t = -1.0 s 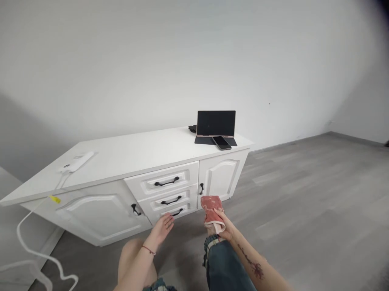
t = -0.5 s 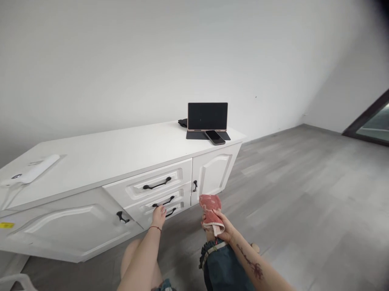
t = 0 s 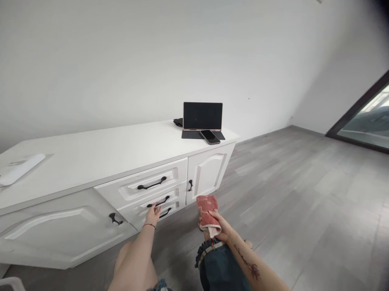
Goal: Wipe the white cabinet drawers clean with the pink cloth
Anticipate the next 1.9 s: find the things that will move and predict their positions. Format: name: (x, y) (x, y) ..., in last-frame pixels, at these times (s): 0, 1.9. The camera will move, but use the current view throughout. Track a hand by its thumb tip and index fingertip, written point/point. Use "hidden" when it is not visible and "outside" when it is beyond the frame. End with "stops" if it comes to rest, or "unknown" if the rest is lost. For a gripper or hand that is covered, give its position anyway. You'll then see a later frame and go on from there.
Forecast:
pink cloth: (208, 213) (197, 201)
white drawer with black handle: (158, 201) (165, 243)
left hand: (155, 200)/(157, 199) (169, 250)/(166, 244)
right hand: (208, 211)/(205, 212) (192, 196)/(191, 202)

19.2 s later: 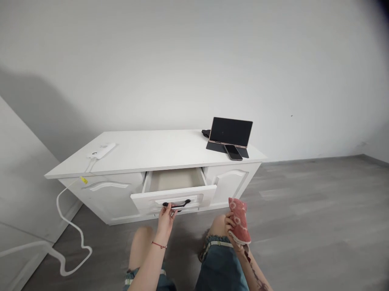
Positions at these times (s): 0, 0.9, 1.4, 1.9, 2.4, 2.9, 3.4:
pink cloth: hidden (234, 202) (238, 189) (214, 178) (184, 197) (190, 205) (188, 203)
white drawer with black handle: (175, 199) (174, 216) (174, 218) (174, 217) (174, 220) (174, 218) (173, 216)
left hand: (171, 204)/(169, 206) (170, 221)/(170, 220) (170, 225)/(169, 223) (170, 227)/(169, 223) (173, 224)/(170, 224) stops

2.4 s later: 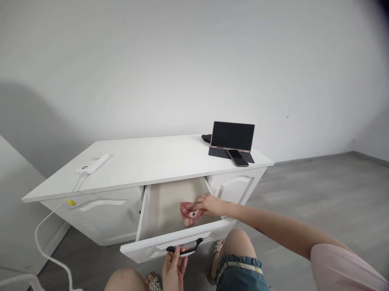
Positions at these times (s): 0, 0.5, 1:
pink cloth: (190, 213) (197, 220) (194, 217)
right hand: (199, 214)/(193, 212) (206, 223)/(202, 223) (199, 220)/(194, 219)

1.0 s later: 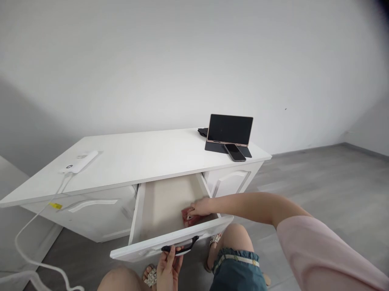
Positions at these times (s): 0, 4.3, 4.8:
pink cloth: (191, 216) (149, 233) (146, 231)
right hand: (195, 219)/(191, 217) (157, 229)/(153, 229) (143, 246)/(146, 234)

